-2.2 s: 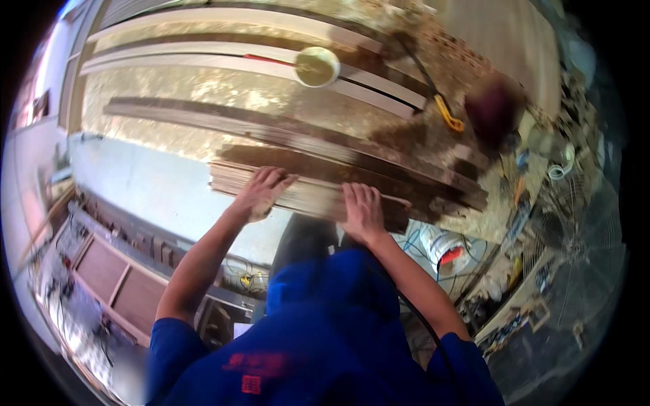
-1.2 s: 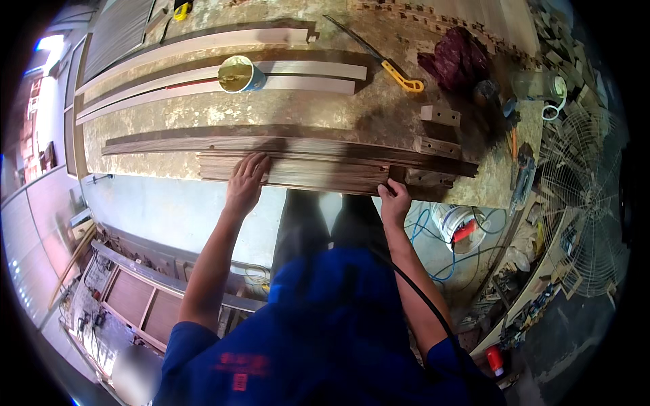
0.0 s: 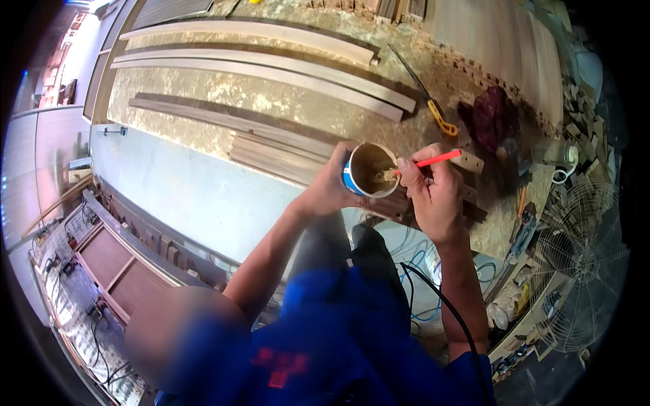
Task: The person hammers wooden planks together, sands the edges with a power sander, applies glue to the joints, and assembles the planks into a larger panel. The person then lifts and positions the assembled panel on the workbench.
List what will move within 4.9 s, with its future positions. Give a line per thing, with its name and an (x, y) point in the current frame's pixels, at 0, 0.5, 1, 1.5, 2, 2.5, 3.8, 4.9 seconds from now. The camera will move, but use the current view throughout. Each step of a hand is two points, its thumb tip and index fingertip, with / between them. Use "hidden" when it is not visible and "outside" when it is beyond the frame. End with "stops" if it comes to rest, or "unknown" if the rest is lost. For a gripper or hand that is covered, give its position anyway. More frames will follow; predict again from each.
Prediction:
blue paper glue cup: (370, 171) (391, 252) (360, 236) (359, 231) (343, 232) (342, 241) (355, 242) (363, 228)
red-handled glue brush: (416, 165) (424, 258) (446, 236) (445, 241) (452, 226) (436, 204) (451, 217) (446, 236)
left hand: (373, 197)/(368, 152) (383, 255)/(387, 217) (358, 244)/(359, 208) (358, 243)/(360, 205) (344, 249)/(342, 215) (342, 260)/(338, 227) (353, 260)/(348, 227) (361, 241)/(353, 213)
right hand: (403, 165)/(410, 163) (413, 265)/(415, 264) (465, 239)/(461, 231) (464, 246)/(460, 240) (461, 228)/(460, 223) (433, 204)/(436, 202) (464, 215)/(460, 219) (455, 236)/(453, 235)

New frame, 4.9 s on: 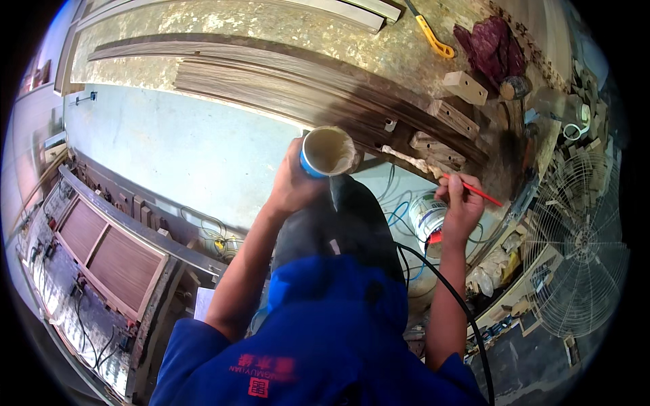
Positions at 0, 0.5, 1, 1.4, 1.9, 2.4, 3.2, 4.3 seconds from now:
blue paper glue cup: (327, 152) (318, 165) (318, 166) (323, 167) (326, 167) (327, 166) (331, 166) (414, 116)
red-handled glue brush: (443, 175) (406, 173) (431, 163) (444, 169) (435, 164) (440, 157) (454, 159) (493, 177)
left hand: (329, 176)/(318, 139) (323, 188)/(312, 155) (321, 192)/(311, 152) (329, 189)/(319, 156) (331, 190)/(321, 156) (331, 189)/(321, 154) (329, 192)/(325, 153) (402, 143)/(408, 95)
right hand: (455, 176)/(451, 175) (405, 167)/(407, 164) (443, 161)/(441, 163) (452, 162)/(447, 170) (449, 161)/(445, 171) (449, 152)/(445, 162) (460, 157)/(458, 162) (514, 188)/(507, 184)

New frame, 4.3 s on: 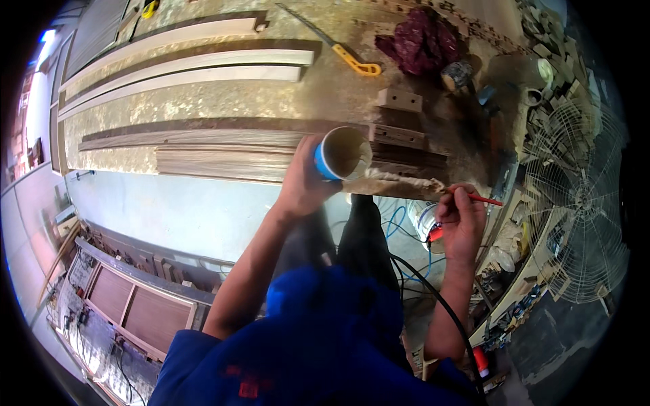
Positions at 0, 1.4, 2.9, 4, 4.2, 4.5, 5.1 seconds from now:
blue paper glue cup: (342, 154) (422, 171) (405, 194) (401, 201) (403, 200) (405, 198) (352, 203)
red-handled glue brush: (435, 187) (500, 210) (486, 167) (478, 193) (481, 186) (484, 178) (407, 229)
left hand: (338, 182)/(332, 138) (422, 188)/(421, 152) (412, 208)/(406, 171) (407, 217)/(402, 181) (409, 214)/(403, 179) (412, 212)/(405, 177) (354, 217)/(334, 183)
right hand: (459, 191)/(452, 188) (512, 206)/(509, 206) (483, 163)/(483, 168) (478, 190)/(478, 193) (479, 182)/(479, 186) (483, 174)/(482, 178) (396, 224)/(395, 222)

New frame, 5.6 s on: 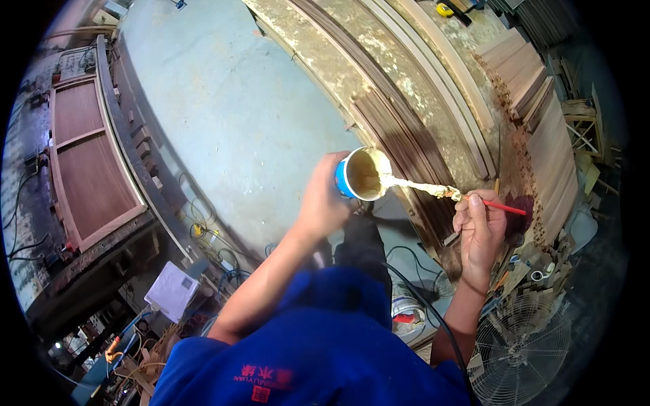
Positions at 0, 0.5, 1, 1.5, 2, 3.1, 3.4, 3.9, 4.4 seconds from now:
blue paper glue cup: (364, 175) (315, 118) (312, 98) (313, 94) (329, 101) (293, 20) outside outside outside
red-handled glue brush: (457, 195) (438, 129) (422, 118) (419, 107) (433, 104) outside outside outside outside
left hand: (362, 197)/(352, 158) (315, 136)/(312, 106) (309, 112)/(314, 88) (312, 109)/(316, 85) (331, 114)/(330, 90) (294, 31)/(286, 9) (244, 2)/outside outside outside
right hand: (475, 195)/(471, 194) (456, 131)/(451, 133) (424, 113)/(422, 119) (410, 103)/(413, 108) (433, 97)/(433, 108) outside outside outside outside

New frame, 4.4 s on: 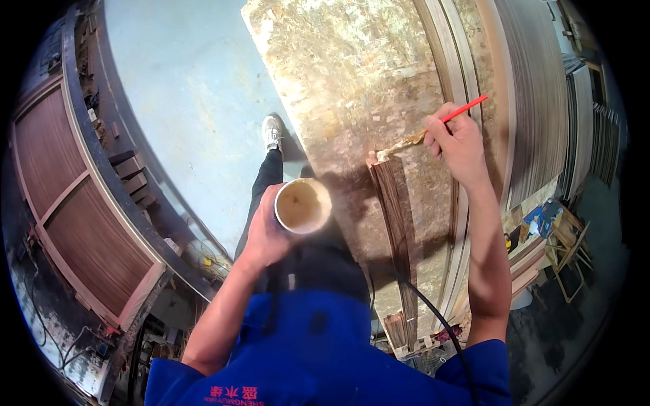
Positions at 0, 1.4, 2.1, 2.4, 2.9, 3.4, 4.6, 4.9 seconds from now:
blue paper glue cup: (303, 206) (338, 185) (299, 201) (288, 206) (275, 216) (286, 220) (432, 355) (441, 353)
red-handled glue brush: (432, 128) (467, 155) (436, 130) (441, 129) (394, 141) (429, 134) (462, 295) (466, 316)
left hand: (310, 227)/(295, 188) (333, 195)/(326, 155) (309, 218)/(292, 179) (299, 220)/(280, 183) (291, 228)/(271, 195) (299, 233)/(281, 197) (415, 332)/(428, 323) (431, 338)/(443, 334)
right hand: (430, 118)/(434, 128) (472, 138)/(472, 150) (419, 120)/(429, 133) (411, 122)/(422, 132) (354, 143)/(369, 148) (410, 130)/(425, 141) (341, 356)/(342, 355) (350, 359)/(349, 359)

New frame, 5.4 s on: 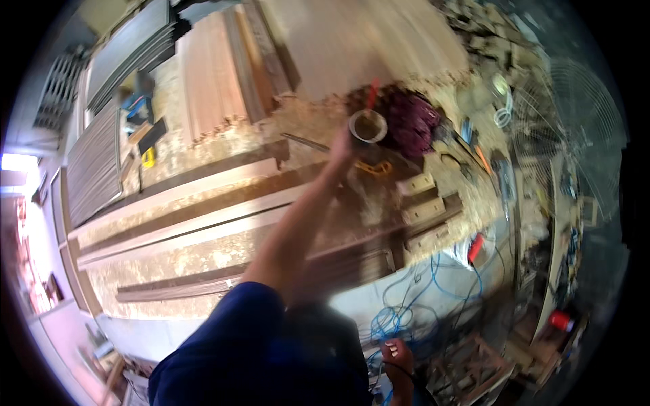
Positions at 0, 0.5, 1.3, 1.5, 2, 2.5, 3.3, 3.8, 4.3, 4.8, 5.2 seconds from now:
blue paper glue cup: (368, 128) (361, 116) stops
red-handled glue brush: (372, 101) (340, 100) (360, 100) (371, 112) (399, 91) (412, 81) (382, 161) (403, 148) (432, 141) (422, 115) (430, 123)
short grooved wooden rail with tenon: hidden hidden (238, 218) (231, 253) (240, 273) (264, 266) (241, 277) (243, 263) (247, 244) stops
left hand: (364, 138)/(354, 115) (254, 110)/(224, 109) (271, 232)/(261, 217) (257, 260)/(248, 249) (243, 283)/(248, 267) (260, 269)/(266, 255) (229, 278)/(237, 262) (229, 263)/(238, 247) (245, 221)/(270, 230) (247, 227)/(271, 233) (242, 235)/(253, 225)
right hand: (383, 345)/(386, 343) (416, 272)/(419, 268) (367, 97)/(371, 92) (373, 105)/(377, 103) (395, 89)/(397, 89) (423, 77)/(422, 79) (394, 179)/(393, 182) (432, 186)/(429, 167) (433, 201)/(438, 183) (419, 151)/(431, 147) (446, 137)/(453, 141)

